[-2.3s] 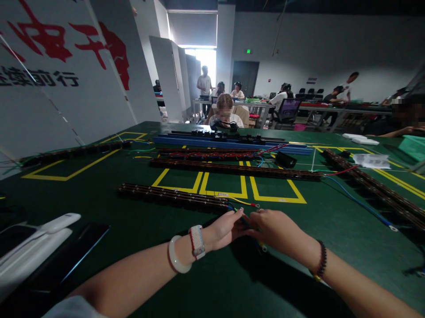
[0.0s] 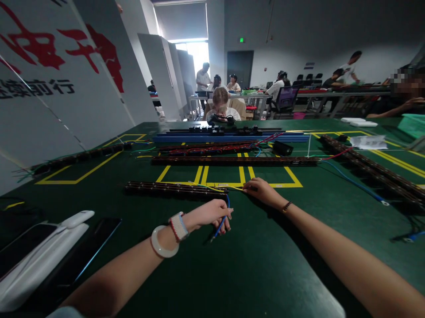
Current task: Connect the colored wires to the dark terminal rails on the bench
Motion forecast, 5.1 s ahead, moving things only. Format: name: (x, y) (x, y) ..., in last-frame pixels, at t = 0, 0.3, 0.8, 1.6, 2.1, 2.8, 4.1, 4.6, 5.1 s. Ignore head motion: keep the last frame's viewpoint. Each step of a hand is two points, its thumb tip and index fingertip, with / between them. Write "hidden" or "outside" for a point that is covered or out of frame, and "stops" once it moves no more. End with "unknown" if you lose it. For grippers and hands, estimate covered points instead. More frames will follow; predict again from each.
blue wire with ring terminal: (223, 219) (223, 202) (218, 217) (228, 199) (225, 207) (249, 223) hidden (259, 217) (256, 209)
yellow wire with red terminal: (231, 187) (231, 187) (232, 187) (235, 190) (234, 193) (239, 201) (227, 196) (239, 208) (238, 203)
green wire with yellow terminal: (215, 188) (215, 188) (215, 188) (249, 212) (251, 201) (254, 216) hidden (253, 214) (255, 213)
left hand: (236, 209)/(230, 216) (224, 209)/(216, 213) (204, 193)/(206, 194) (247, 215)/(250, 211) (228, 215)/(226, 214) (242, 197)/(250, 202) (239, 196)/(243, 202) (237, 193)/(252, 196) (239, 194)/(249, 198)
right hand: (245, 191)/(244, 190) (245, 191)/(244, 190) (245, 191)/(244, 190) (244, 195)/(242, 195) (240, 198)/(239, 204) (235, 203)/(242, 211) (238, 207)/(239, 204) (241, 208)/(242, 217) (240, 207)/(243, 213)

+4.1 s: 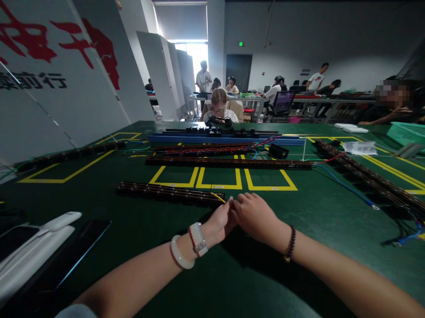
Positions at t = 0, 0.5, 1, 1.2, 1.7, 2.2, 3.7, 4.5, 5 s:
blue wire with ring terminal: hidden (254, 220) (250, 212) hidden hidden hidden (242, 228) (236, 215) (234, 217)
yellow wire with red terminal: (222, 199) (233, 211) (232, 206) (222, 196) (222, 197) (222, 197) (234, 187) (235, 192) (235, 192)
green wire with yellow terminal: hidden (247, 217) (250, 215) hidden hidden hidden (238, 222) (240, 227) (235, 221)
left hand: (234, 198)/(237, 204) (231, 195)/(247, 199) (234, 197)/(244, 201) (234, 199)/(241, 203) (236, 202)/(241, 205) (239, 203)/(241, 202) (235, 200)/(237, 209) stops
right hand: (233, 210)/(233, 207) (235, 211)/(236, 220) (234, 210)/(238, 216) (238, 205)/(241, 212) (244, 210)/(240, 210) (246, 209)/(238, 204) (248, 189)/(245, 189) (247, 223)/(236, 224) (239, 236)/(234, 234)

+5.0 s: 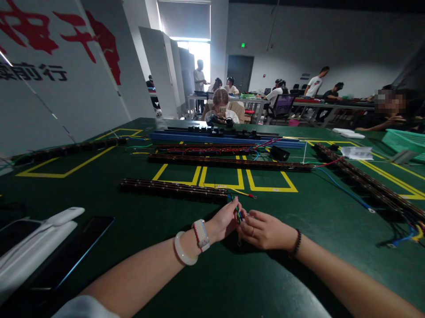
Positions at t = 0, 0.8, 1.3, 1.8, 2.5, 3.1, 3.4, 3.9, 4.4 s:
blue wire with ring terminal: (238, 216) (240, 223) (239, 216) (238, 217) (243, 217) (244, 228) (245, 229) (244, 227) (233, 209)
yellow wire with red terminal: (239, 193) (239, 193) hidden hidden (234, 190) hidden hidden hidden (230, 189)
green wire with yellow terminal: (238, 221) (239, 208) (206, 183) (208, 202) (208, 202) (206, 199) (210, 190) (205, 188) (220, 188)
left hand: (238, 197)/(241, 209) (236, 194)/(242, 209) (241, 203)/(241, 210) (242, 202)/(243, 206) (239, 201)/(244, 208) (243, 207)/(250, 204) (244, 207)/(250, 202) (244, 210)/(249, 203) (239, 209)/(240, 221)
right hand: (245, 235)/(239, 233) (243, 220)/(236, 217) (200, 184)/(201, 185) (200, 187)/(200, 182) (247, 197)/(243, 193) (217, 198)/(220, 196) (218, 191)/(216, 190) (217, 195)/(212, 190) (248, 195)/(241, 191)

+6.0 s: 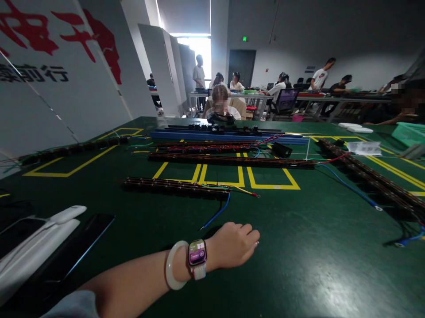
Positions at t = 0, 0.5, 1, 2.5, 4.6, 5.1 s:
blue wire with ring terminal: (220, 211) (220, 211) (220, 211) (220, 211) (229, 206) (230, 206)
green wire with yellow terminal: (218, 186) (218, 186) (218, 186) (253, 194) (255, 199) (255, 199)
left hand: (258, 246)/(254, 244) (257, 247)/(253, 244) (256, 247)/(254, 242) (257, 247)/(254, 240) (235, 210)/(228, 210) (235, 209)/(228, 210)

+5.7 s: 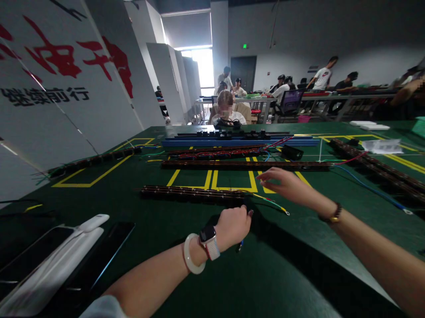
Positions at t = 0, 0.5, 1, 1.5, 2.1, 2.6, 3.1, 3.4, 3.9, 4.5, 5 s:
blue wire with ring terminal: (242, 240) (265, 223) (269, 213) (268, 208) hidden hidden (262, 210) (263, 211) (261, 210) (258, 209) (261, 204)
yellow wire with red terminal: (261, 197) (256, 194) (252, 191) (249, 192) (237, 191) (234, 194) (250, 201) (248, 201) (237, 194) (248, 203) (249, 200)
green wire with yellow terminal: (271, 203) (261, 199) (251, 196) (259, 201) hidden hidden (262, 207) (259, 204) (259, 212) (259, 211) (259, 204)
short dark terminal rail: (193, 194) (198, 193) (208, 183) stops
left hand: (254, 213)/(247, 217) (268, 222)/(265, 226) (269, 218)/(268, 224) (268, 211)/(271, 219) (248, 194)/(258, 197) (248, 195)/(252, 197) (249, 192)/(258, 195) (249, 192)/(260, 193) (252, 194)/(262, 198) (253, 193)/(267, 195) (248, 190)/(262, 190)
right hand: (262, 181)/(259, 178) (249, 204)/(248, 198) (252, 200)/(255, 204) (253, 197)/(254, 204) (249, 198)/(249, 202) (250, 209)/(244, 199) (257, 196)/(266, 212) (259, 209)/(260, 214) (258, 209)/(255, 208) (254, 207)/(254, 215) (252, 199)/(252, 208)

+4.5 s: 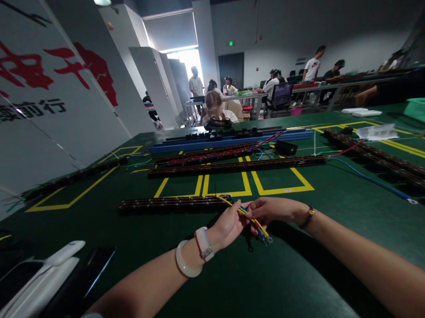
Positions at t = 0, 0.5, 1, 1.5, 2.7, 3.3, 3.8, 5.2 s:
blue wire with ring terminal: (251, 218) (255, 213) (253, 215) (256, 218) (248, 210) (248, 228) (248, 226) (248, 221)
yellow wire with red terminal: (240, 212) (241, 208) (239, 208) (239, 209) (231, 202) (235, 196) (236, 192) (235, 196)
green wire with yellow terminal: (253, 220) (253, 212) (252, 214) (250, 218) (250, 214) (246, 222) (245, 227) hidden
left hand: (245, 200)/(261, 200) (240, 197)/(255, 195) (238, 195)/(255, 194) (237, 195)/(254, 197) (243, 201)/(249, 203) (237, 196)/(245, 208) (240, 200)/(243, 210) (234, 196)/(242, 210)
right hand: (247, 217)/(248, 225) (244, 207)/(246, 216) (245, 210)/(243, 218) (243, 214)/(244, 223) (254, 211)/(242, 204) (250, 205)/(246, 205) (252, 192)/(246, 194) (257, 207)/(249, 203)

